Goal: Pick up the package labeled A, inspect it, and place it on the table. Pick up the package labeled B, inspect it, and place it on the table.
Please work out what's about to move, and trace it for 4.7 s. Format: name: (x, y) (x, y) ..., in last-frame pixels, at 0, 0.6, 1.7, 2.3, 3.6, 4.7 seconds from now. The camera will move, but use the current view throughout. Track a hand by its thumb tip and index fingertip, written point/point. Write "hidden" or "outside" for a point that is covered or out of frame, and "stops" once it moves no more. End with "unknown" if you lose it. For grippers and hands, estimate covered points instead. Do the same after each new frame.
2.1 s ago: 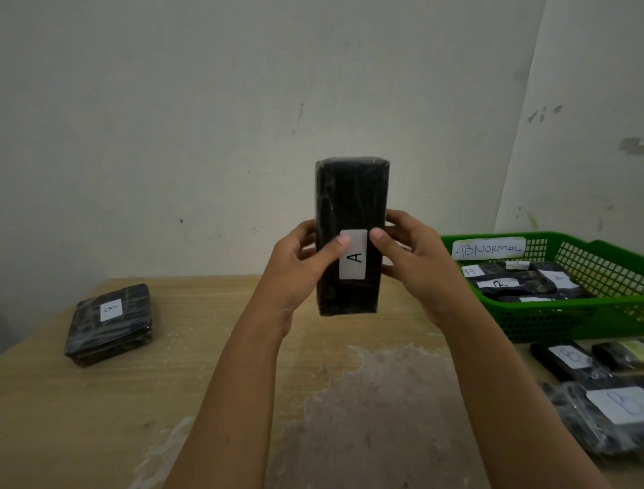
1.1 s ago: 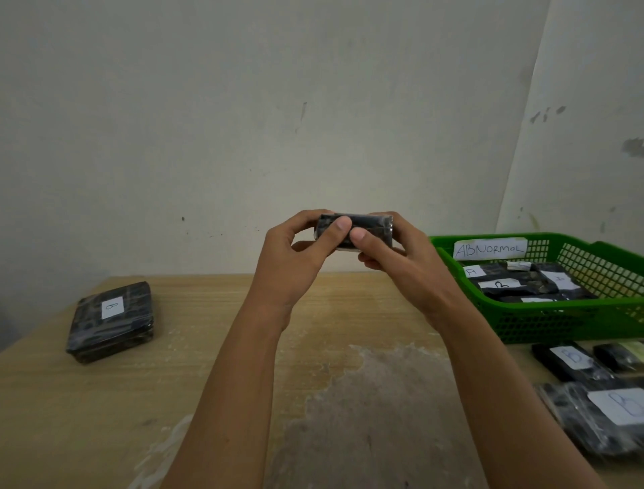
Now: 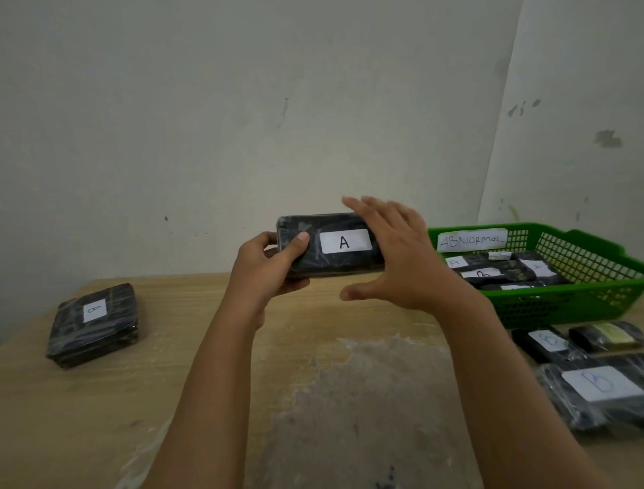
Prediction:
long black wrapped package labeled A: (340, 245) (411, 347) (413, 357) stops
wide black wrapped package labeled B: (94, 324) (94, 324) (77, 323) (156, 244) (328, 213) (330, 226)
left hand: (303, 234)/(299, 240) (335, 320)/(335, 322) (151, 317)/(110, 307) (219, 266)/(180, 246) (322, 218)/(285, 195) (309, 211)/(283, 198)
right hand: (339, 295)/(347, 201) (417, 376)/(394, 306) (213, 345)/(224, 328) (231, 267)/(224, 270) (337, 237)/(374, 194) (339, 220)/(369, 214)

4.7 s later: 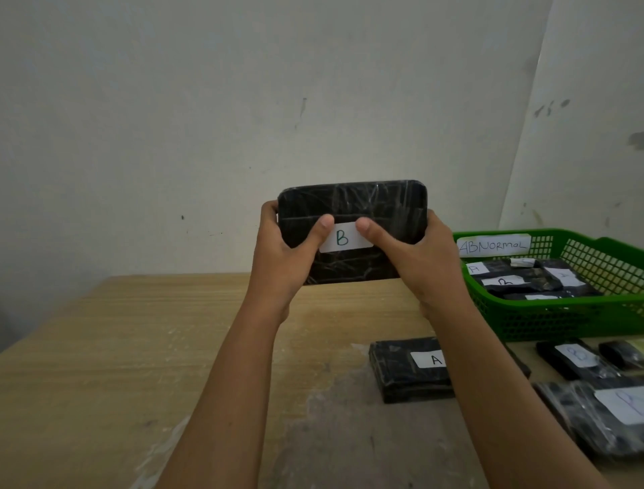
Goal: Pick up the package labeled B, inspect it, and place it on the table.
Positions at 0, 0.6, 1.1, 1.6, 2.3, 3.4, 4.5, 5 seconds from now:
wide black wrapped package labeled B: (352, 231) (357, 237) (354, 221) (355, 214) (362, 229) (358, 216) (351, 211) (351, 213)
left hand: (329, 215)/(301, 200) (320, 199)/(312, 206) (329, 221)/(322, 212) (346, 248)/(315, 213) (345, 224)/(321, 206) (332, 220)/(325, 197) (312, 200)/(317, 200) (302, 202)/(315, 199)
right hand: (359, 224)/(390, 218) (405, 196)/(393, 228) (416, 200)/(390, 216) (383, 220)/(395, 209) (367, 229)/(398, 212) (375, 211)/(398, 196) (396, 204)/(395, 189) (417, 198)/(393, 190)

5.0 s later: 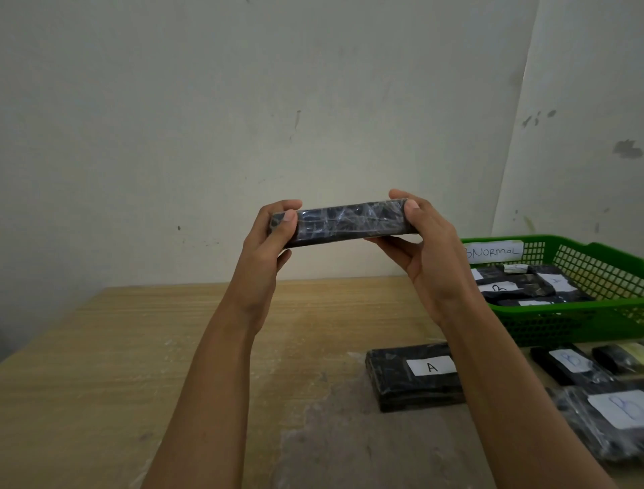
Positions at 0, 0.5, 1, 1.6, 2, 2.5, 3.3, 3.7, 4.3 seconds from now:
wide black wrapped package labeled B: (344, 223) (349, 221) (349, 219) (349, 231) (353, 237) (341, 235) (352, 226) (352, 226) (347, 225)
left hand: (296, 213)/(309, 210) (333, 245)/(282, 205) (337, 250)/(288, 181) (330, 228)/(305, 209) (319, 214)/(311, 219) (328, 249)/(296, 216) (322, 224)/(313, 217) (326, 219)/(308, 225) (307, 210)/(302, 225)
right hand: (408, 208)/(386, 200) (377, 241)/(397, 186) (350, 241)/(410, 179) (350, 239)/(403, 198) (376, 212)/(393, 215) (374, 230)/(380, 215) (370, 235)/(396, 195) (356, 228)/(392, 208) (376, 215)/(385, 210)

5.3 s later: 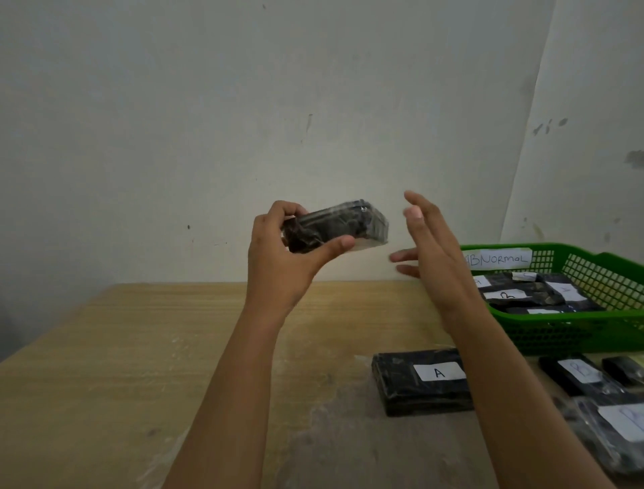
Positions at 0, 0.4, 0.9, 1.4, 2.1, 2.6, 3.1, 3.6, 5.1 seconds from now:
wide black wrapped package labeled B: (336, 227) (362, 230) (353, 235) (358, 235) (344, 233) (364, 234) (371, 240) (364, 239) (387, 309)
left hand: (355, 238)/(313, 218) (347, 217)/(332, 200) (344, 224)/(333, 229) (331, 214)/(337, 225) (333, 263)/(308, 207) (342, 251)/(339, 213) (355, 229)/(350, 228) (342, 227)/(339, 226) (353, 294)/(334, 299)
right hand: (410, 206)/(399, 187) (386, 221)/(382, 221) (387, 214)/(379, 225) (368, 236)/(380, 222) (384, 224)/(398, 193) (365, 250)/(378, 220) (373, 238)/(385, 215) (387, 226)/(378, 221) (433, 286)/(427, 282)

